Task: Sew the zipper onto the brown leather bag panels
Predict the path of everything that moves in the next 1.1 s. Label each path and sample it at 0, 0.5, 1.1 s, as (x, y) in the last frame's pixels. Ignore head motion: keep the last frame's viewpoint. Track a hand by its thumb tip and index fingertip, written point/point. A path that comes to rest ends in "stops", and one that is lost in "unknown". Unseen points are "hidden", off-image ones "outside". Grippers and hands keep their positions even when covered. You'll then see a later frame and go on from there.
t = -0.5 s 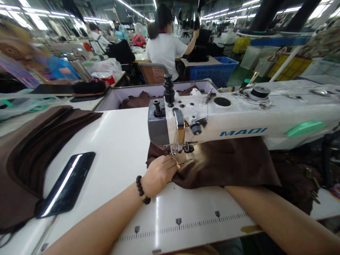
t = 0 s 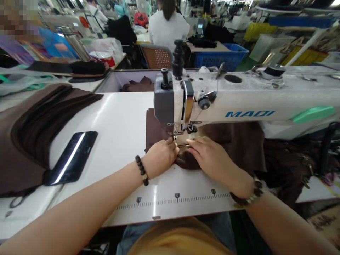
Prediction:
brown leather panel with zipper: (207, 144) (202, 151) (201, 145)
left hand: (180, 162)/(175, 156) (179, 161)/(176, 150) (177, 155)/(175, 143)
right hand: (191, 151)/(184, 146) (183, 158)/(181, 148) (183, 154)/(178, 142)

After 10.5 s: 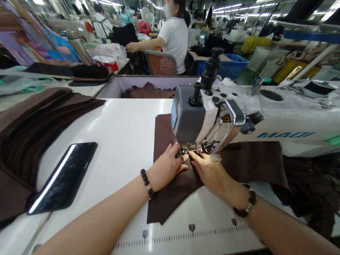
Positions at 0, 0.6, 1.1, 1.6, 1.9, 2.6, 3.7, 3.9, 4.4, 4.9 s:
brown leather panel with zipper: (214, 161) (216, 163) (214, 171) (209, 203) (201, 209) (197, 206) (202, 211) (201, 220) (203, 217) (218, 232)
left hand: (188, 167)/(184, 159) (181, 164)/(183, 159) (184, 172)/(180, 161) (190, 179)/(187, 161) (190, 178)/(189, 161) (188, 177)/(187, 159) (190, 206)/(190, 193) outside outside/(181, 243) outside
right hand: (196, 159)/(188, 153) (210, 179)/(204, 159) (215, 176)/(205, 159) (198, 169)/(191, 156) (197, 172)/(190, 159) (195, 170)/(189, 156) (201, 172)/(190, 167) (202, 173)/(192, 175) (200, 177)/(192, 167) outside/(211, 246)

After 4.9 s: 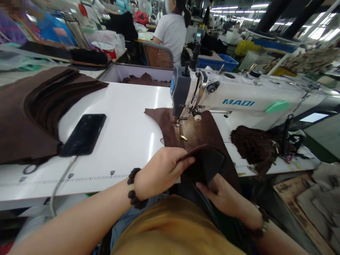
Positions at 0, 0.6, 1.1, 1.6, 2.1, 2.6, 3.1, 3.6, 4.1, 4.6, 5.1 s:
brown leather panel with zipper: (194, 152) (199, 149) (193, 151) (188, 163) (186, 170) (185, 167) (187, 159) (185, 154) (182, 152) (183, 150) (184, 149)
left hand: (192, 157)/(190, 168) (188, 177)/(186, 179) unknown
right hand: (199, 188)/(190, 169) (208, 172)/(201, 170) (207, 179)/(196, 172) (205, 188)/(187, 178) (193, 225)/(182, 186) (184, 148)/(181, 138) (188, 148)/(181, 139) (184, 141)/(181, 132) (183, 133)/(179, 125) (186, 149)/(183, 137) (187, 150)/(182, 139)

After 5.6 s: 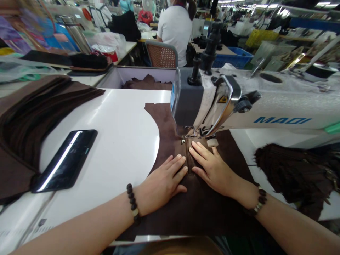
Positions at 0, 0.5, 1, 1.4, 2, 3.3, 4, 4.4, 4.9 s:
brown leather panel with zipper: (190, 156) (189, 146) (189, 147) (189, 140) (188, 135) (201, 151) (207, 160) (205, 162) (204, 163)
left hand: (186, 190)/(188, 170) (186, 171)/(188, 156) (185, 176)/(189, 162) (183, 164)/(188, 153) (182, 157)/(186, 148) (172, 146)/(176, 143) (188, 172)/(182, 151) (188, 174)/(181, 149) (188, 174)/(180, 147)
right hand: (195, 166)/(189, 150) (192, 152)/(188, 143) (194, 158)/(188, 145) (192, 150)/(187, 144) (194, 143)/(189, 148) (196, 173)/(198, 156) (190, 160)/(189, 145) (186, 160)/(186, 145) (185, 160)/(188, 144)

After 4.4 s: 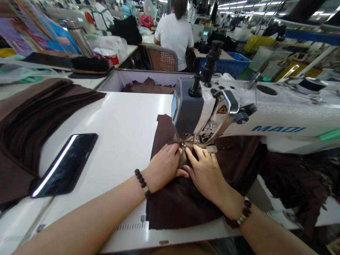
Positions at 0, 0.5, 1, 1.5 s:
left hand: (188, 178)/(180, 154) (188, 178)/(180, 152) (189, 177)/(180, 152) (189, 172)/(181, 147)

